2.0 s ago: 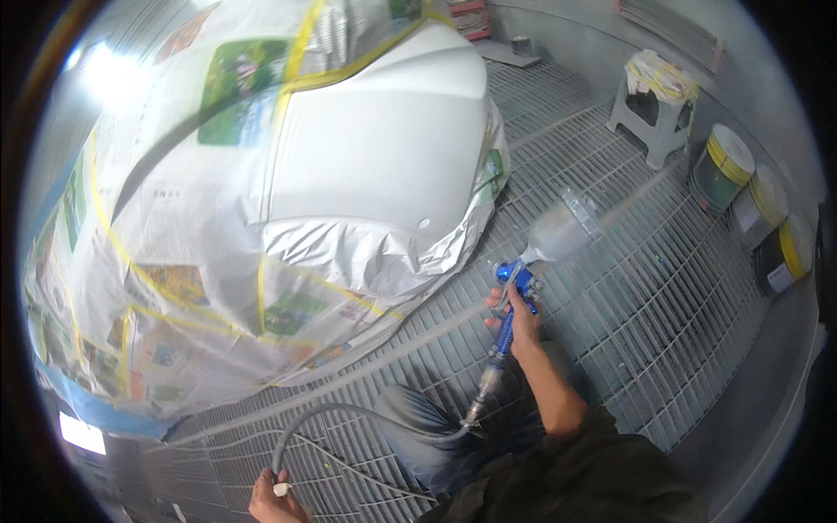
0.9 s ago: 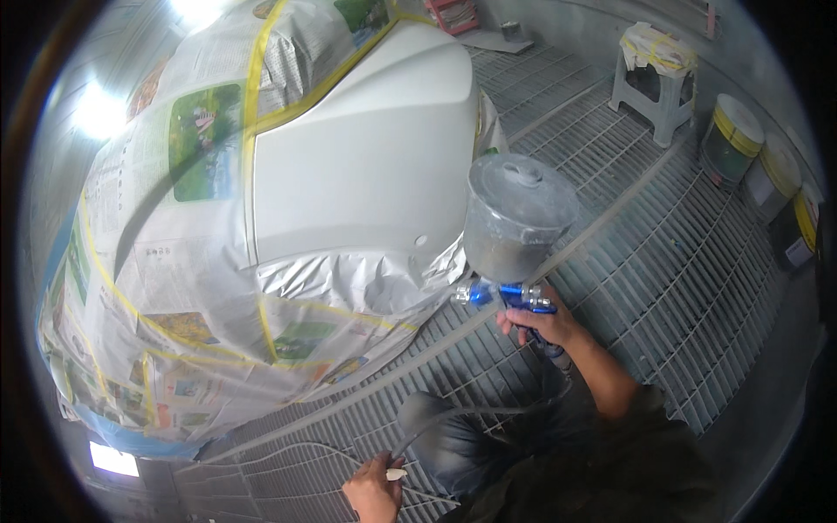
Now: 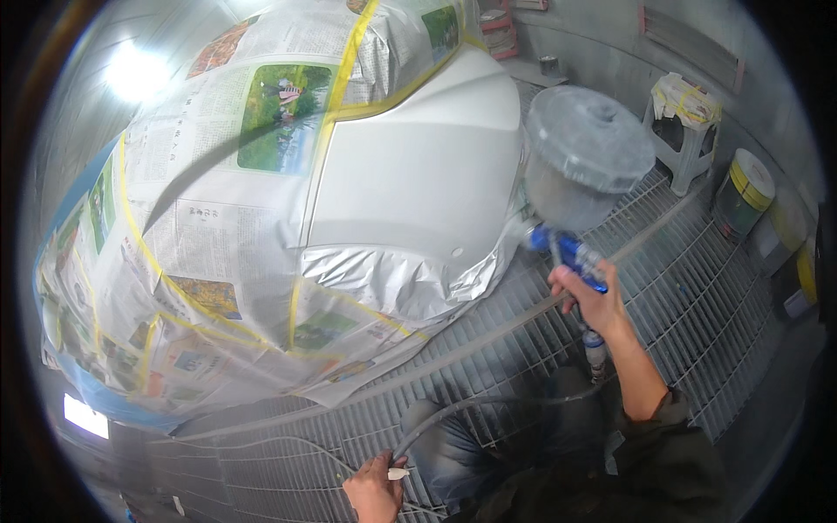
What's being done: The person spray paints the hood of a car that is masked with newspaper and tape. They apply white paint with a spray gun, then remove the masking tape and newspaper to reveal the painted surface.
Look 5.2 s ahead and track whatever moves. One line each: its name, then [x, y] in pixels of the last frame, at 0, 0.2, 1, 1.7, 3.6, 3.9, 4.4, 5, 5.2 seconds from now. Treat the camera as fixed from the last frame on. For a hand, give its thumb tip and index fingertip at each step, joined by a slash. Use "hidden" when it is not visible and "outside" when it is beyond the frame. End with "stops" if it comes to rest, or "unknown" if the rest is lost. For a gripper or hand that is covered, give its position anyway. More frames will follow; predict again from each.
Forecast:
blue spray gun with plastic paint cup: [562, 245] [584, 223] [565, 225] [580, 205] [591, 232] [563, 267] [522, 323] [482, 155] [475, 110]
gray air hose: [477, 400] [464, 399] [431, 429] [431, 413] [447, 404] [419, 446] [423, 439] [443, 416] [438, 409]
small cream-colored cloth: [398, 473] [381, 471] [327, 476] [322, 461] [344, 463] [298, 478] [348, 470] [331, 467] [325, 467]
left hand: [400, 463]/[389, 458] [381, 466]/[372, 457] [327, 475]/[316, 462] [323, 455]/[311, 449] [346, 459]/[340, 447] [301, 477]/[296, 468] [346, 470]/[345, 460] [331, 468]/[324, 452] [326, 468]/[317, 452]
right hand: [558, 272]/[550, 266] [574, 251]/[570, 252] [559, 251]/[546, 264] [577, 222]/[564, 234] [588, 251]/[573, 251] [562, 280]/[552, 284] [529, 348]/[515, 337] [502, 199]/[478, 208] [491, 151]/[479, 176]

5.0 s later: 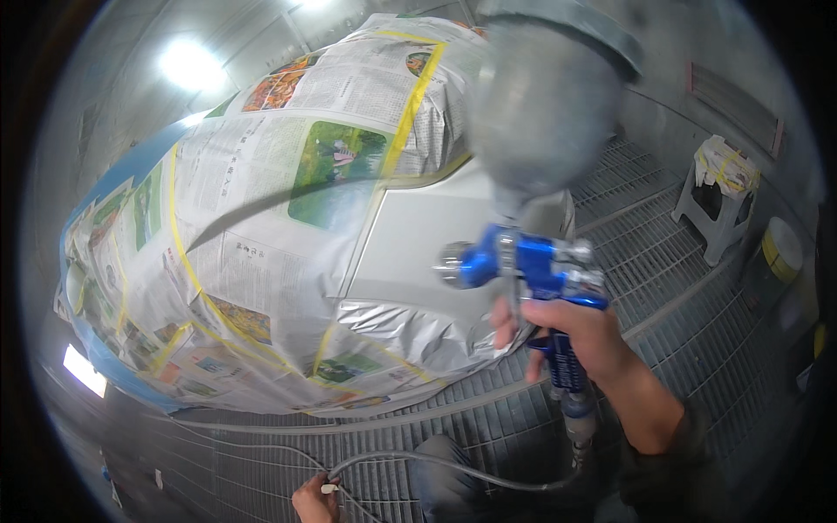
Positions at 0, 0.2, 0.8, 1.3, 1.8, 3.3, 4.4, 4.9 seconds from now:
blue spray gun with plastic paint cup: [519, 255] [520, 208] [584, 348] [443, 187] [390, 356] [586, 416] [643, 484] outside
gray air hose: [445, 463] [442, 456] [445, 470] [490, 433] [382, 475] [413, 486] [145, 439] [180, 422]
small cream-colored cloth: [330, 489] [324, 488] [341, 489] [388, 496] [296, 506] [300, 497] hidden [106, 370]
left hand: [329, 490]/[325, 474] [324, 489]/[319, 473] [346, 491]/[336, 481] [389, 494]/[385, 484] [300, 506]/[291, 499] [305, 496]/[299, 487] unknown
right hand: [530, 302]/[508, 303] [528, 252]/[513, 273] [573, 383]/[563, 366] [451, 271]/[461, 233] [391, 405]/[384, 380] [570, 437]/[564, 422] [584, 505]/[576, 500] outside/[263, 520]

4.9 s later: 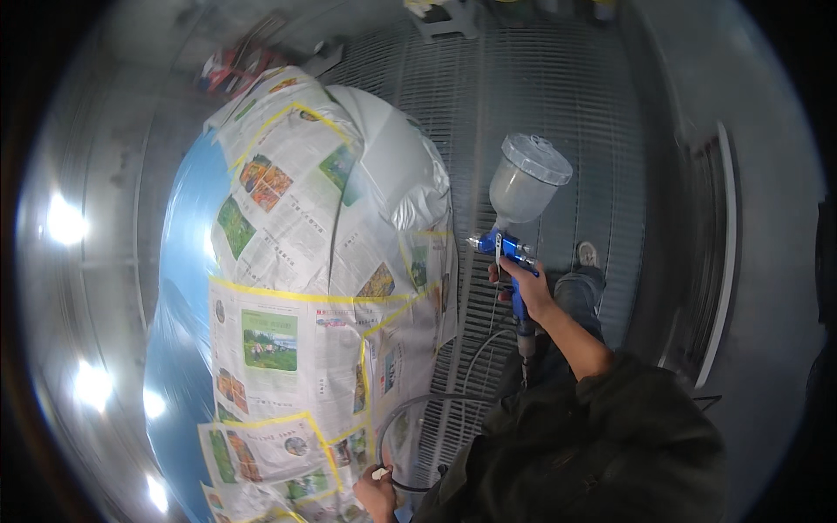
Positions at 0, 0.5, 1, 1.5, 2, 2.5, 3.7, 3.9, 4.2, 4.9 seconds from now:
blue spray gun with plastic paint cup: [506, 243] [515, 290] [515, 399] outside outside outside outside outside outside outside
gray air hose: [432, 396] [432, 425] [444, 475] [457, 488] [450, 514] [450, 520] outside outside outside [439, 519]
small cream-colored cloth: [379, 473] [389, 495] outside outside outside outside outside outside outside outside
left hand: [390, 471]/[377, 469] [399, 494]/[388, 493] outside outside outside outside outside outside outside outside
right hand: [502, 258]/[497, 261] [507, 305]/[500, 305] [506, 416]/[498, 400] outside/[464, 522] outside outside outside outside outside outside

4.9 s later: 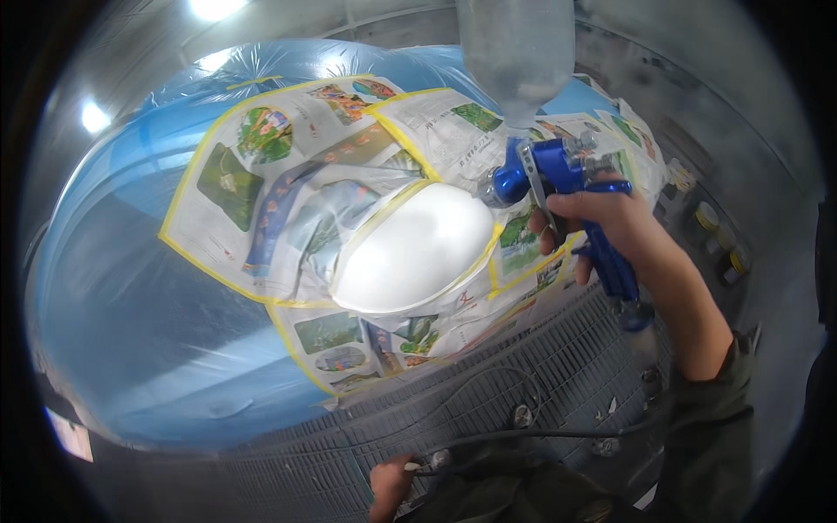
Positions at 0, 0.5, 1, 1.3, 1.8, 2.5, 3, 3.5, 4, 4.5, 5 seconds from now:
blue spray gun with plastic paint cup: [543, 166] [537, 159] [569, 222] [544, 320] [599, 247] [589, 222] [582, 226] [588, 219] [563, 206] [467, 222] [619, 210]
gray air hose: [530, 433] [545, 400] [515, 418] [489, 448] [501, 423] [531, 431] [535, 430] [530, 422] [543, 406] [556, 406] [546, 418]
small cream-colored cloth: [412, 467] [456, 473] [442, 487] [430, 494] [434, 490] [503, 491] [516, 490] [496, 481] [464, 466] [460, 469] [456, 483]
left hand: [415, 466]/[415, 457] [459, 470]/[451, 463] [442, 485]/[439, 479] [433, 494]/[426, 488] [440, 486]/[434, 485] [506, 489]/[497, 488] [517, 486]/[507, 487] [498, 478]/[492, 479] [467, 467]/[462, 459] [463, 471]/[454, 459] [460, 484]/[453, 474]
right hand: [551, 199]/[540, 206] [551, 190]/[545, 210] [571, 264]/[561, 266] [560, 336]/[537, 328] [605, 265]/[584, 258] [603, 231]/[581, 240] [598, 237]/[576, 246] [604, 236]/[582, 244] [587, 239]/[564, 235] [504, 260]/[490, 273] [617, 252]/[605, 249]

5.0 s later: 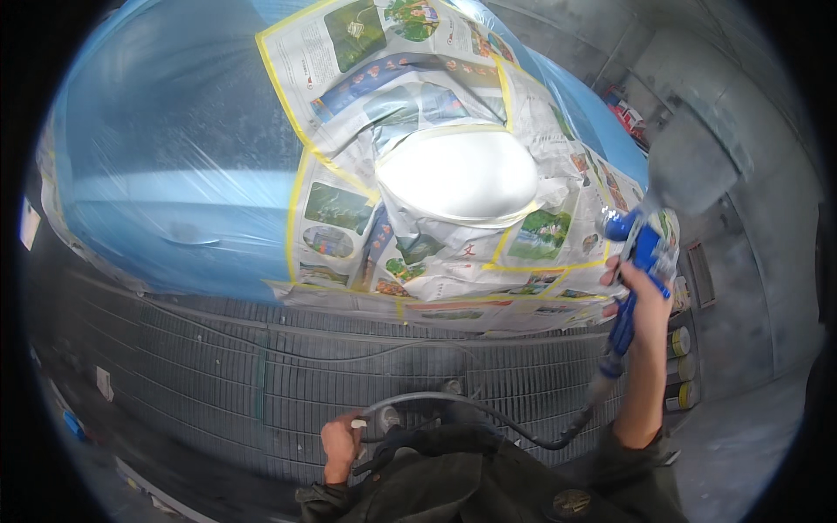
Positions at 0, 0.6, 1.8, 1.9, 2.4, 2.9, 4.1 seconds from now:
blue spray gun with plastic paint cup: [641, 231] [377, 217] [671, 394] [675, 395] [676, 382] [681, 360] [501, 347]
gray air hose: [471, 404] [359, 392] [514, 418] [531, 414] [552, 403] [588, 404] [527, 361]
small cream-colored cloth: [358, 424] [288, 441] [457, 403] [488, 397] hidden hidden hidden
left hand: [361, 427]/[360, 413] [294, 439]/[287, 435] [461, 410]/[457, 407] [491, 401]/[487, 398] [530, 397]/[519, 398] [565, 387]/[554, 384] [530, 395]/[524, 393]
right hand: [625, 261]/[616, 257] [392, 272]/[415, 216] [680, 394]/[676, 388] [684, 394]/[681, 390] [691, 376]/[688, 373] [695, 353]/[692, 351] [521, 353]/[518, 348]

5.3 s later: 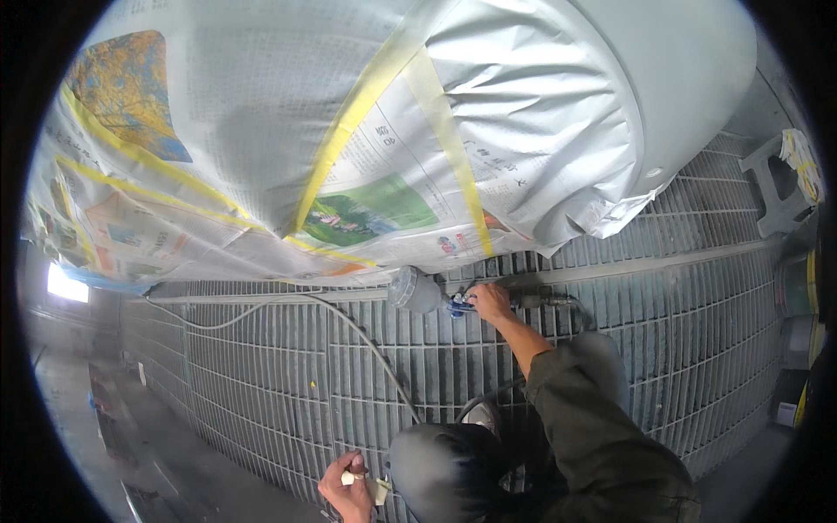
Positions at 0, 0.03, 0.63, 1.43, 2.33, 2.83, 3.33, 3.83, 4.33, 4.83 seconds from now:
blue spray gun with plastic paint cup: [455, 303] [454, 303] [469, 290] stops
small cream-colored cloth: [364, 484] [364, 484] [621, 414] outside outside outside outside hidden hidden hidden
left hand: [356, 456]/[354, 455] [356, 456]/[354, 456] [622, 439]/[631, 377] [578, 490]/[600, 479] [599, 510]/[620, 507] outside [614, 499]/[619, 491] [646, 470]/[641, 464] [638, 459]/[634, 453] [635, 461]/[628, 457]
right hand: [469, 300]/[471, 296] [469, 299]/[470, 293] [609, 414]/[597, 388] outside outside/[642, 513] outside outside [633, 519]/[634, 512] [621, 481]/[626, 471] [634, 462]/[643, 449]

